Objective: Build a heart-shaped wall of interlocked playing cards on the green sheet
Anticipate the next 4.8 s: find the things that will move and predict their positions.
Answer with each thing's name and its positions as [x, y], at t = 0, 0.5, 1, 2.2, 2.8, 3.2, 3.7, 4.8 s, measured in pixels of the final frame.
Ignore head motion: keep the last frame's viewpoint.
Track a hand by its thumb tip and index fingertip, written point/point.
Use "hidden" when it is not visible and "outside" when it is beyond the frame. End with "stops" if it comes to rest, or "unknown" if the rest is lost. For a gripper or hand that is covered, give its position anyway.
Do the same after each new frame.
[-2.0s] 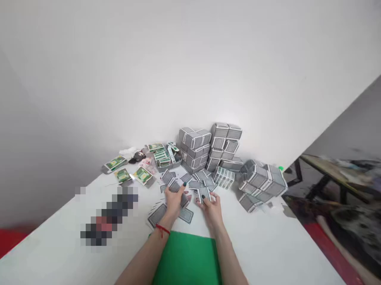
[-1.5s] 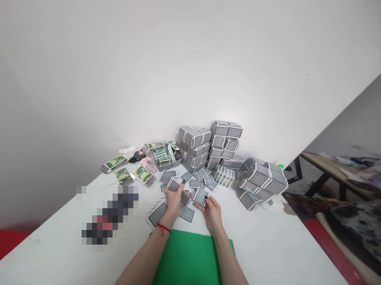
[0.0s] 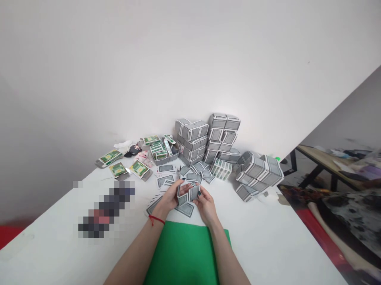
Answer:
right hand: [198, 193]/[197, 185] [197, 194]/[196, 186] [199, 193]/[196, 188] [197, 196]/[198, 197] [198, 198]/[200, 196] [199, 198]/[202, 198] [199, 199]/[202, 197] [194, 198]/[192, 198]

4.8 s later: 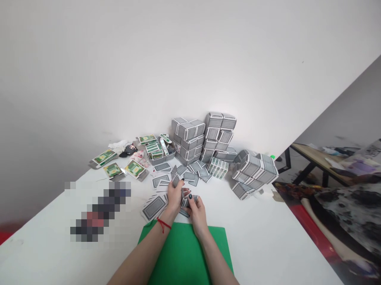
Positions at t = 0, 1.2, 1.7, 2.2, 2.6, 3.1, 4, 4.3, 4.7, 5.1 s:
interlocked gray playing card assembly: [179, 189] [180, 189] [180, 189] [179, 190] [177, 189] [171, 186] [166, 185] [166, 185] [167, 188] [167, 188]
gray patterned playing card: [191, 200] [190, 201] [190, 198] [189, 199] [186, 198] [180, 193] [174, 188] [172, 188] [173, 191] [173, 191]
gray patterned playing card: hidden hidden hidden hidden hidden hidden hidden [183, 188] [193, 187] [195, 185]
left hand: [183, 181]/[180, 182] [184, 183]/[179, 183] [183, 182]/[180, 177] [181, 181]/[179, 179] [181, 183]/[178, 178] [175, 179]/[172, 175] [167, 175]/[166, 176] [167, 176]/[166, 176] [170, 177]/[168, 179] [169, 178]/[169, 179]
right hand: [191, 198]/[189, 198] [187, 200]/[187, 200] [198, 198]/[199, 190] [195, 198]/[193, 198] [193, 200]/[190, 199] [193, 190]/[192, 185] [176, 194]/[179, 191] [189, 191]/[190, 194] [202, 187]/[200, 189] [203, 188]/[202, 188]

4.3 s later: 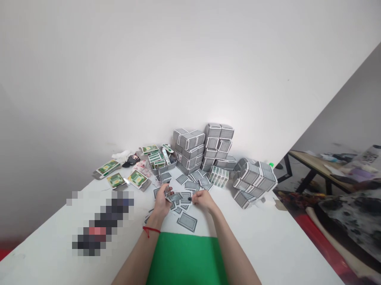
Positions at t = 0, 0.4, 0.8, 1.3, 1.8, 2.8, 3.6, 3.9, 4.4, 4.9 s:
interlocked gray playing card assembly: [168, 195] [170, 197] [170, 198] [170, 197] [170, 198] [170, 198] [171, 200] stops
gray patterned playing card: [175, 197] [176, 200] [176, 201] [176, 201] [176, 201] [175, 202] [176, 203] [176, 203] [174, 206] [175, 207]
gray patterned playing card: [185, 197] [195, 196] [197, 194] [195, 195] [195, 195] [193, 199] [192, 200] [191, 201] [190, 211] [186, 215]
right hand: [191, 200]/[192, 204] [204, 196]/[203, 198] [206, 197]/[205, 197] [205, 197]/[204, 198] [205, 197]/[204, 198] [202, 198]/[202, 200] [202, 201]/[201, 203] [200, 202]/[201, 205] [193, 215]/[193, 217] [192, 220]/[185, 215]

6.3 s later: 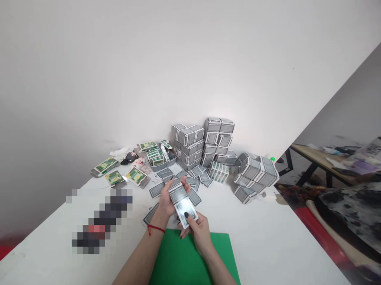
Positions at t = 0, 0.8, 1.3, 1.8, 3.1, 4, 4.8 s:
interlocked gray playing card assembly: [177, 192] [181, 198] [185, 200] [185, 200] [182, 193] stops
gray patterned playing card: [186, 211] [186, 215] [188, 213] [188, 211] [190, 194] [190, 190] [191, 189]
gray patterned playing card: hidden hidden hidden hidden [200, 193] [205, 184] [202, 190]
left hand: [175, 181]/[184, 177] [184, 187]/[183, 188] [188, 190]/[188, 191] unknown
right hand: [188, 215]/[185, 221] [186, 216]/[183, 225] [188, 213]/[185, 221] [188, 212]/[186, 218] [196, 202]/[200, 192] [204, 190]/[205, 186] [203, 195]/[204, 192]

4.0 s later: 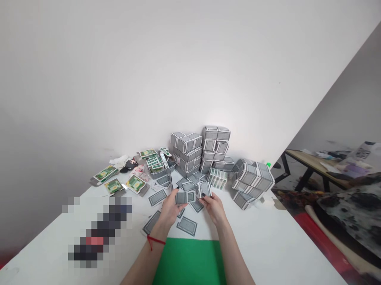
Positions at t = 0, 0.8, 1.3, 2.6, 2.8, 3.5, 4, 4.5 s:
interlocked gray playing card assembly: [182, 197] [182, 197] [183, 199] [178, 190] [177, 191] [178, 191] [180, 198] [181, 199]
gray patterned playing card: [204, 190] [201, 197] [197, 199] [195, 203] [195, 205] [192, 207] [189, 208] [194, 207]
right hand: [203, 196]/[204, 192] [203, 201]/[203, 199] [203, 198]/[201, 200] [204, 203]/[202, 204] [196, 207]/[196, 206] [192, 210]/[187, 208] [193, 212]/[187, 211] [195, 208]/[198, 196]

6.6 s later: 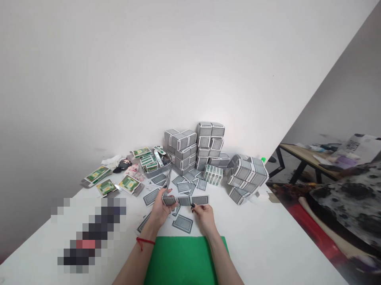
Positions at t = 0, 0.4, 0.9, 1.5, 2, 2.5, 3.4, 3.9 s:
gray patterned playing card: [200, 200] [200, 199] [199, 199] [200, 202] [195, 204] [189, 207] [188, 205] [183, 205]
left hand: [167, 190]/[171, 190] [167, 190]/[170, 190] [167, 190]/[170, 190] [166, 190]/[170, 190] [167, 190]/[170, 190] [172, 193]/[165, 190] [173, 198]/[165, 193] [172, 197]/[165, 194]
right hand: [193, 204]/[194, 207] [201, 201]/[203, 202] [200, 201]/[201, 201] [199, 202]/[201, 207] [193, 204]/[195, 207] [186, 209]/[187, 211] [187, 210]/[188, 199] [184, 213]/[180, 208]

